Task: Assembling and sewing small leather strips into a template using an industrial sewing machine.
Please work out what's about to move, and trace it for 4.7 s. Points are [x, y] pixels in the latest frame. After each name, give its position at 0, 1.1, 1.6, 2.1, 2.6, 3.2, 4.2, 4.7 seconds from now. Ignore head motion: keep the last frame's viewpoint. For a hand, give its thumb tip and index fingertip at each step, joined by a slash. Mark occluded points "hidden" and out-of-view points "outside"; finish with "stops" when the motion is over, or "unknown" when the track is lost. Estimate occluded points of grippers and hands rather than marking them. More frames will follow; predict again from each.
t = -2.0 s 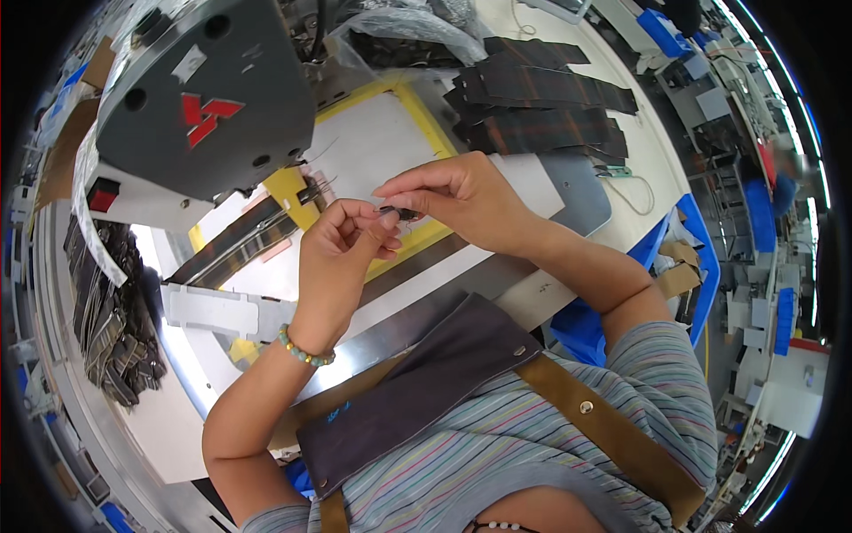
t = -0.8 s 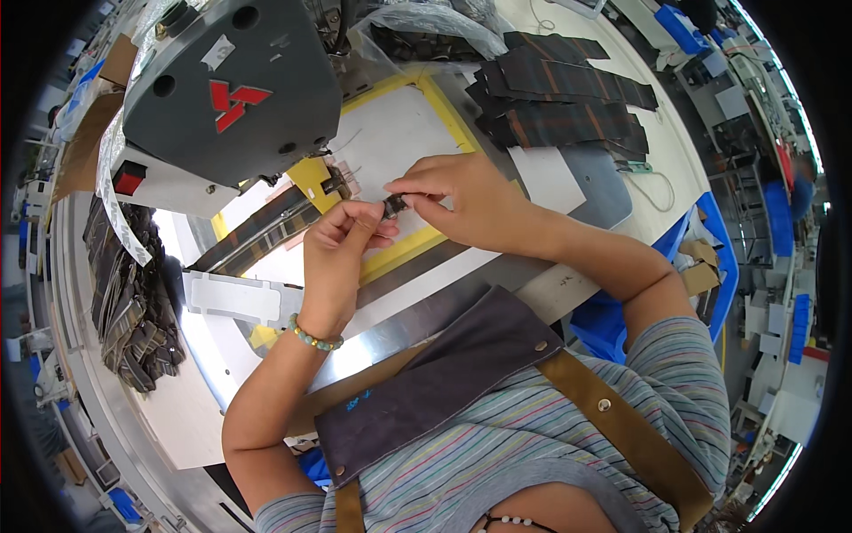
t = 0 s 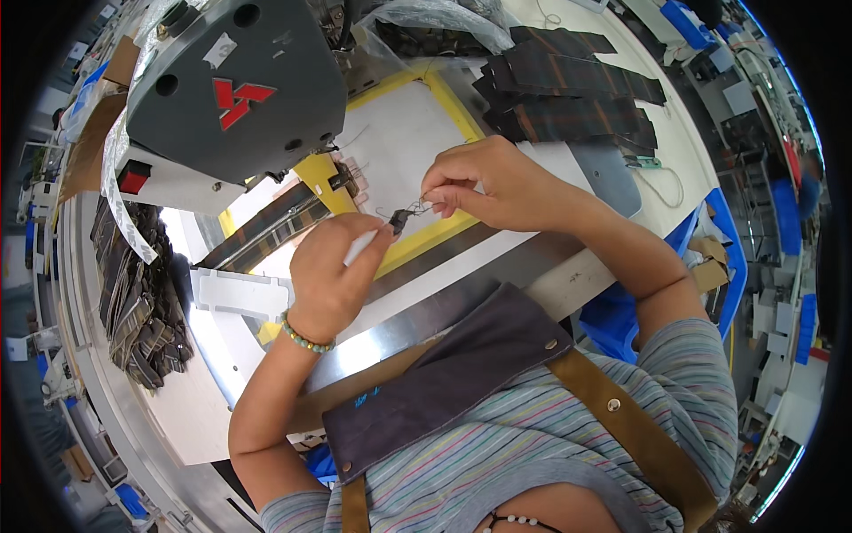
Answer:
small plaid fabric tab: [399, 220] [395, 245] [390, 250] [389, 267] [385, 252] [394, 250] stops
left hand: [375, 234]/[378, 228] [373, 259]/[380, 263] [367, 268]/[368, 267] [368, 284]/[363, 287] [365, 282]/[365, 271] [381, 271]/[380, 261] [382, 278]/[377, 266] [381, 283]/[378, 268]
right hand: [434, 195]/[431, 195] [410, 237]/[406, 240] [426, 208]/[429, 213] [482, 201]/[483, 196] [526, 229]/[512, 215] [417, 251]/[405, 240] [444, 247]/[436, 249] [404, 250]/[382, 248]

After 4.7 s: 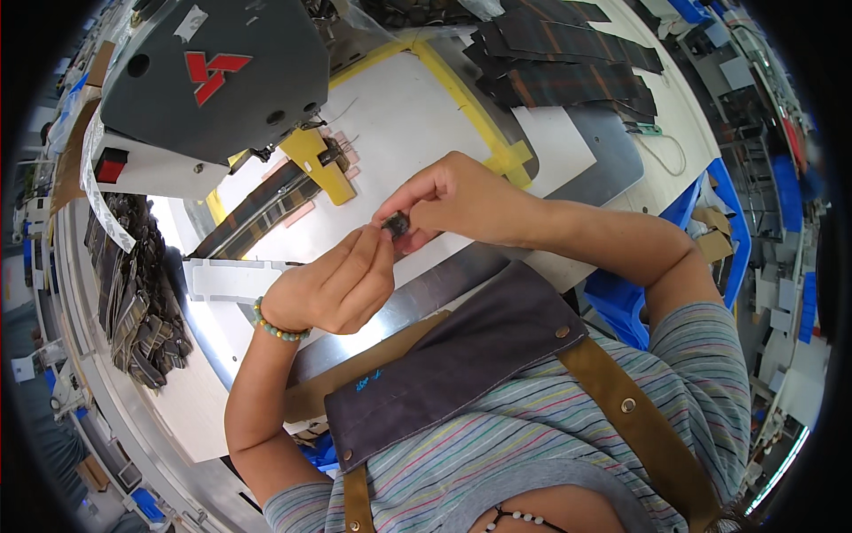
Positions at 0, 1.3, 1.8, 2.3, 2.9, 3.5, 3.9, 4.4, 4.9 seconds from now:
small plaid fabric tab: [395, 224] [369, 230] [368, 228] [372, 229] [354, 197] [371, 200] [373, 201] [375, 203] [378, 194]
left hand: [378, 258]/[375, 243] [353, 260]/[348, 253] [354, 260]/[350, 249] [359, 260]/[353, 249] [344, 213]/[335, 203] [358, 215]/[359, 202] [362, 214]/[365, 198] [364, 215]/[366, 203] [367, 205]/[366, 195]
right hand: [401, 222]/[378, 221] [388, 234]/[391, 227] [391, 235]/[386, 225] [394, 239]/[389, 227] [504, 236]/[503, 221] [412, 190]/[414, 185] [428, 177]/[424, 165] [425, 155]/[432, 150] [393, 188]/[405, 184]

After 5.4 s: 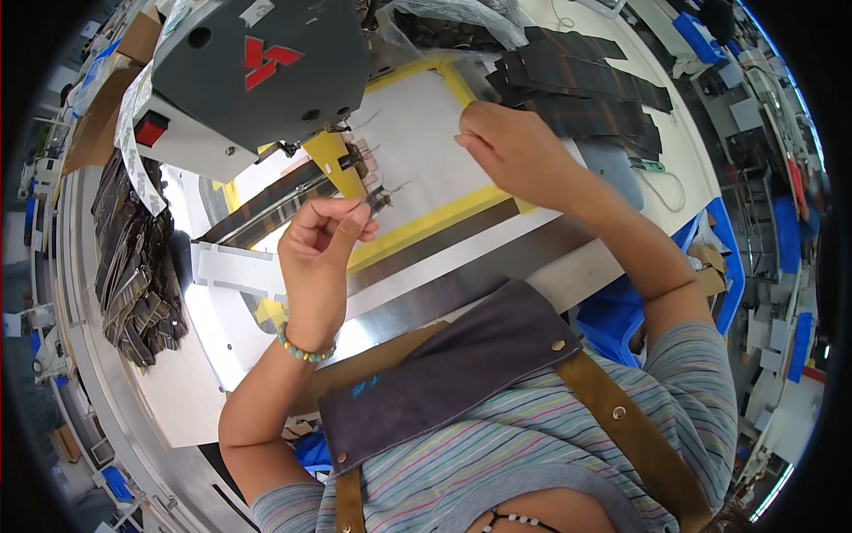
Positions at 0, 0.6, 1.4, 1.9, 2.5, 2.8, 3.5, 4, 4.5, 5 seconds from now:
small plaid fabric tab: [378, 200] [391, 202] [371, 201] [376, 224] [371, 203] [375, 213] [364, 205] [341, 162] [350, 158] [339, 163]
left hand: [363, 217]/[364, 211] [382, 214]/[379, 210] [357, 211]/[355, 208] [361, 229]/[362, 229] [353, 213]/[355, 208] [365, 223]/[365, 216] [353, 216]/[357, 209] [340, 209]/[334, 173] [354, 222]/[344, 171] [356, 223]/[342, 172]
right hand: [464, 150]/[471, 147] [403, 206]/[406, 200] [404, 196]/[405, 191] [450, 191]/[447, 183] [495, 227]/[477, 207] [379, 225]/[378, 215] [406, 211]/[390, 203] [375, 170]/[367, 164] [382, 164]/[376, 157] [384, 182]/[363, 166]

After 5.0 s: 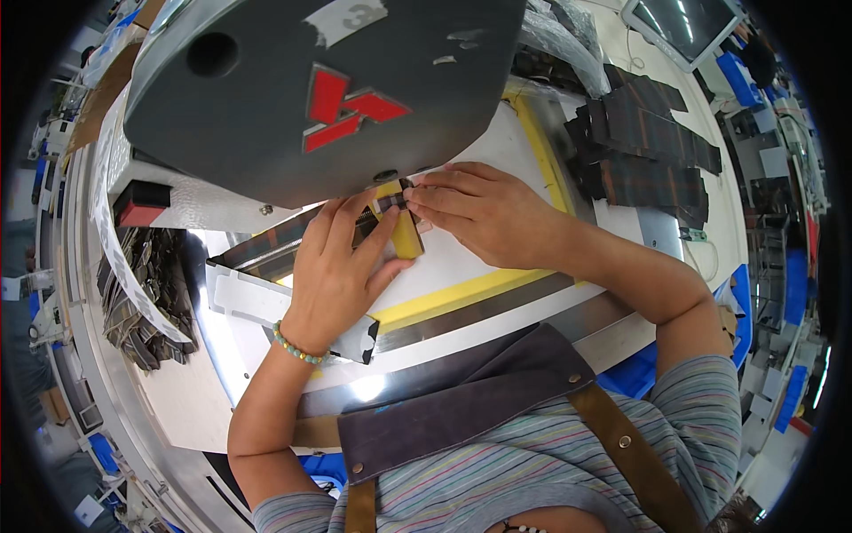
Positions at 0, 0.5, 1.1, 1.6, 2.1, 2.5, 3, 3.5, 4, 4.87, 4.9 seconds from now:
small plaid fabric tab: [393, 201] [401, 200] [405, 199] [407, 173] [414, 176] [411, 174] [400, 194] [400, 194] [400, 194] hidden hidden
long plaid strip with white lining: [261, 248] [261, 248] [261, 248] [261, 248] [261, 248] [261, 248] [265, 245] [278, 245] [317, 282] [313, 241] [313, 241]
yellow-edged sewing template: [418, 220] [418, 220] [423, 217] [421, 189] [424, 186] [425, 184] [421, 214] [431, 211] stops
left hand: [401, 266]/[394, 210] [399, 265]/[394, 210] [405, 263]/[393, 211] [403, 235]/[391, 183] [404, 229]/[393, 178] [403, 226]/[392, 176] [340, 310]/[353, 262] [298, 287]/[294, 274] [462, 329]/[469, 297] [417, 258]/[415, 216] [416, 258]/[414, 215]
right hand: [439, 227]/[418, 204] [438, 227]/[420, 205] [442, 215]/[431, 159] [439, 191]/[431, 138] [438, 186]/[432, 137] [437, 187]/[430, 136] [447, 213]/[435, 157] [472, 208]/[466, 179] [473, 200]/[469, 214] [433, 166]/[435, 165] [433, 167]/[434, 164]

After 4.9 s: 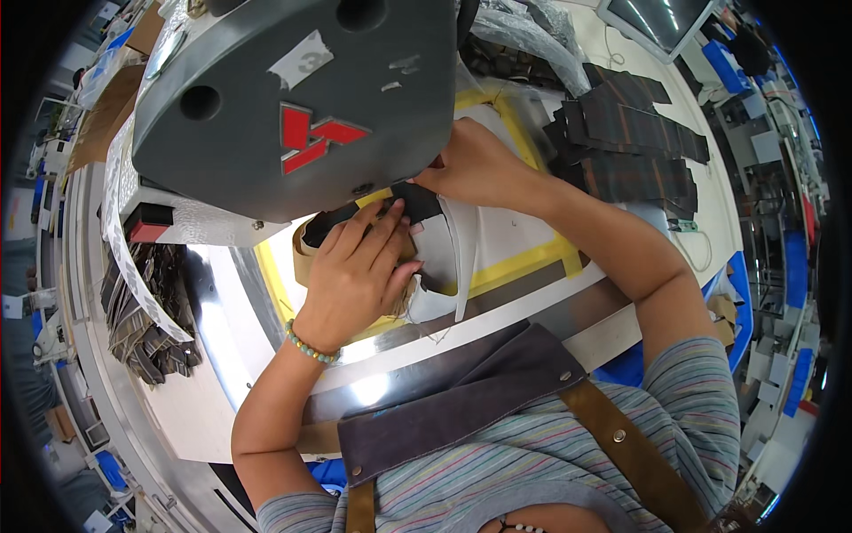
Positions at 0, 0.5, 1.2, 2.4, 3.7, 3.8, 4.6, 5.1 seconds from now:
small plaid fabric tab: hidden hidden hidden hidden [369, 184] [376, 194] [383, 195] [398, 197]
long plaid strip with white lining: [306, 253] [304, 254] [428, 263] [431, 255] [422, 254] [428, 260] [428, 268] [433, 279]
left hand: [406, 265]/[401, 224] [407, 265]/[405, 226] [403, 261]/[398, 221] [354, 244]/[371, 200] [355, 197]/[345, 191] [359, 205]/[352, 201] [374, 192]/[371, 206] [387, 242]/[397, 204]
right hand: [417, 177]/[418, 174] [413, 175]/[416, 173] [462, 208]/[426, 212] [451, 200]/[414, 204] [442, 197]/[408, 199] [443, 204]/[407, 206] [453, 204]/[415, 212] [454, 200]/[412, 206]

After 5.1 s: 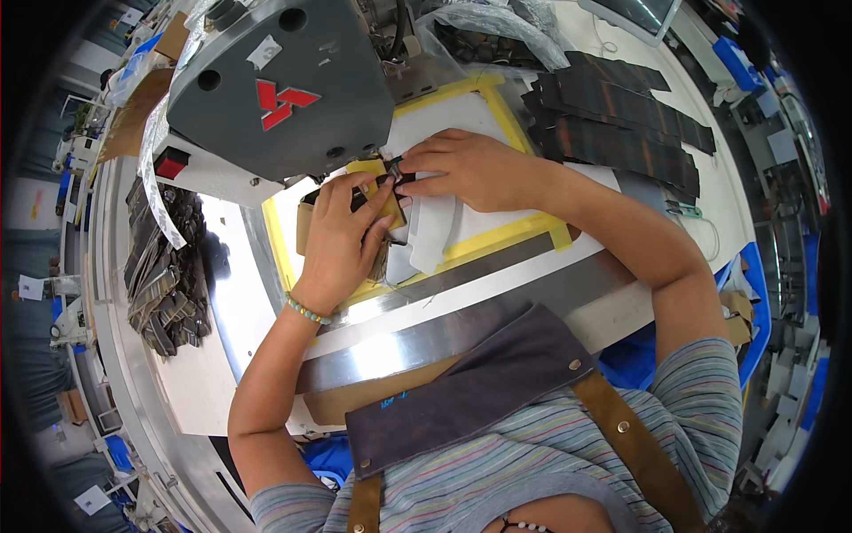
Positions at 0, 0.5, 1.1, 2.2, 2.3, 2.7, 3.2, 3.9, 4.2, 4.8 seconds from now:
long plaid strip with white lining: [410, 243] [414, 244] [417, 244] [416, 245] [415, 242] [414, 237] [400, 210] [400, 228] stops
yellow-edged sewing template: [401, 195] [401, 195] [401, 195] [401, 195] [401, 195] [395, 186] [385, 163] [387, 184] stops
left hand: [381, 219]/[389, 184] [385, 216]/[386, 176] [382, 221]/[376, 173] [372, 233]/[368, 184] [372, 234]/[367, 184] [376, 229]/[365, 177] [363, 210]/[357, 167] [365, 217]/[360, 169] [368, 222]/[358, 170] [371, 220]/[361, 167]
right hand: [444, 182]/[404, 187] [444, 190]/[408, 184] [444, 191]/[408, 185] [437, 195]/[408, 185] [437, 194]/[408, 184] [435, 187]/[406, 176] [430, 160]/[407, 151] [431, 182]/[397, 174] [427, 174]/[403, 163] [429, 174]/[406, 163]

